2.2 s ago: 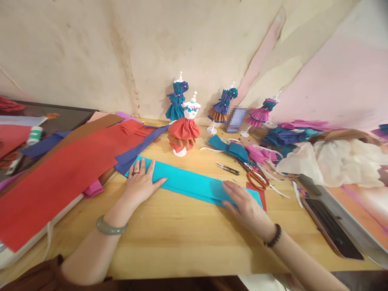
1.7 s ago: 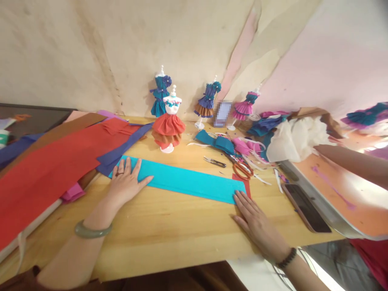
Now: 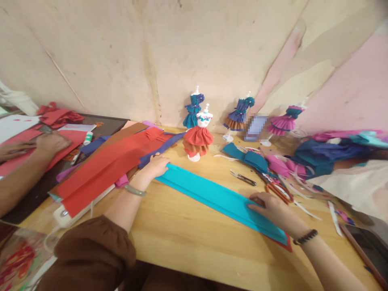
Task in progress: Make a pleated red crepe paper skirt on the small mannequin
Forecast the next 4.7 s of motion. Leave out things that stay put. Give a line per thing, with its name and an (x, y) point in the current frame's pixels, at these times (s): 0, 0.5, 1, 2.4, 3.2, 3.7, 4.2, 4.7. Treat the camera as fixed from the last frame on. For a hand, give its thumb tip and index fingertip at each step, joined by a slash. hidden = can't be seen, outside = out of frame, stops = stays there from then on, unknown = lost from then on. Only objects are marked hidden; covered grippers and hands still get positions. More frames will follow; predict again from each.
turquoise crepe paper strip: (213, 196) (202, 192) (174, 176) (167, 169) (170, 170) stops
small black thread snips: (244, 179) (244, 179) (244, 179) (240, 193) (243, 189) (243, 205) (242, 208) (239, 210)
small red rectangular piece: (285, 240) (274, 232) (233, 206) (233, 188) stops
left hand: (167, 168)/(170, 164) (155, 161)/(158, 159) (150, 149)/(154, 143) (220, 193)/(218, 185) (223, 188)/(220, 187) stops
right hand: (249, 204)/(249, 202) (250, 204)/(249, 206) (217, 182)/(212, 180) (237, 192)/(233, 190) (238, 189)/(238, 189) (243, 202)/(244, 207) (238, 205)/(239, 210) (238, 211)/(237, 211)

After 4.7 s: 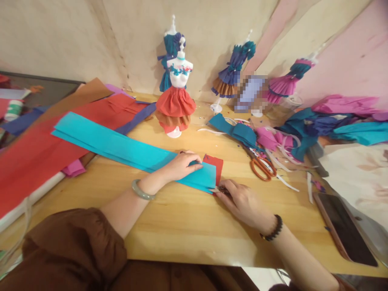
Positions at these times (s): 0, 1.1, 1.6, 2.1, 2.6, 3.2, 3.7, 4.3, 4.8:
small black thread snips: (219, 190) (219, 191) (218, 191) (217, 191) (217, 192) (217, 191) (216, 191) (211, 191) (209, 191)
right hand: (218, 192)/(217, 191) (218, 192)/(217, 192) (216, 192)/(215, 192) (214, 192)/(215, 192) (214, 193)/(216, 193) (214, 192)/(215, 193) (212, 192)/(214, 192) (207, 191)/(214, 194) (206, 190)/(214, 194)

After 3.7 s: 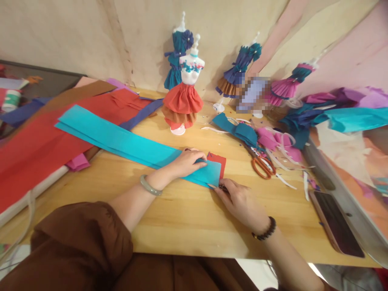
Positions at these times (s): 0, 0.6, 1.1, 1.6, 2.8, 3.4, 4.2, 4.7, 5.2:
turquoise crepe paper strip: (141, 150) (141, 150) (142, 151) (142, 150) (143, 150) (144, 151) (144, 151) (150, 152) (165, 157)
small black thread snips: (220, 188) (215, 187) (214, 187) (215, 187) (210, 184) (208, 183) (217, 196) (219, 193) (239, 189)
left hand: (206, 164)/(206, 163) (206, 164)/(206, 164) (206, 164)/(206, 163) (206, 164)/(206, 164) (207, 163)/(207, 162) (207, 163)/(206, 163) (207, 163)/(210, 157) (205, 162)/(211, 151) (206, 170)/(208, 162)
right hand: (216, 188)/(218, 188) (211, 187)/(217, 190) (210, 186)/(218, 190) (210, 187)/(217, 190) (207, 184)/(213, 187) (205, 183)/(210, 185) (214, 195)/(211, 187) (223, 188)/(217, 183) (235, 191)/(238, 184)

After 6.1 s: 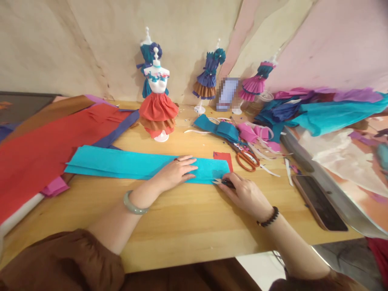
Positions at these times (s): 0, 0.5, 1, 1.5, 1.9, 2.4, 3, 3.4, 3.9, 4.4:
small black thread snips: (224, 183) (223, 184) (223, 183) (221, 182) (219, 182) (219, 183) (216, 183) stops
right hand: (220, 185)/(222, 182) (218, 185)/(221, 183) (218, 183)/(220, 182) (216, 183)/(219, 182) (214, 183)/(217, 183) (214, 183)/(217, 183) (211, 184)/(215, 182) stops

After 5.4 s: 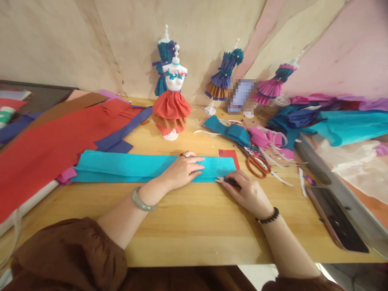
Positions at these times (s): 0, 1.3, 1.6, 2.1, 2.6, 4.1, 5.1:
small black thread snips: (227, 181) (221, 181) (221, 181) (220, 181) (217, 180) stops
right hand: (224, 183)/(224, 181) (217, 183)/(217, 180) (217, 182)/(217, 180) (216, 183)/(217, 179) (214, 182)/(214, 179) stops

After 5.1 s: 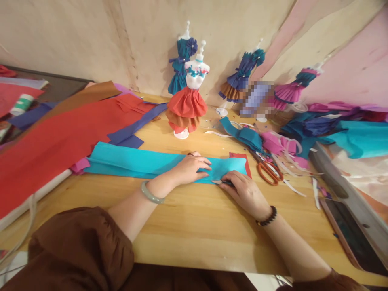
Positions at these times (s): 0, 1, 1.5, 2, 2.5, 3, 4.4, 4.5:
turquoise crepe paper strip: (166, 165) (166, 165) (166, 165) (175, 167) (183, 168) stops
left hand: (209, 175)/(211, 172) (210, 174)/(211, 172) (210, 173)/(212, 172) (213, 173)/(219, 164) (210, 179)/(211, 177) stops

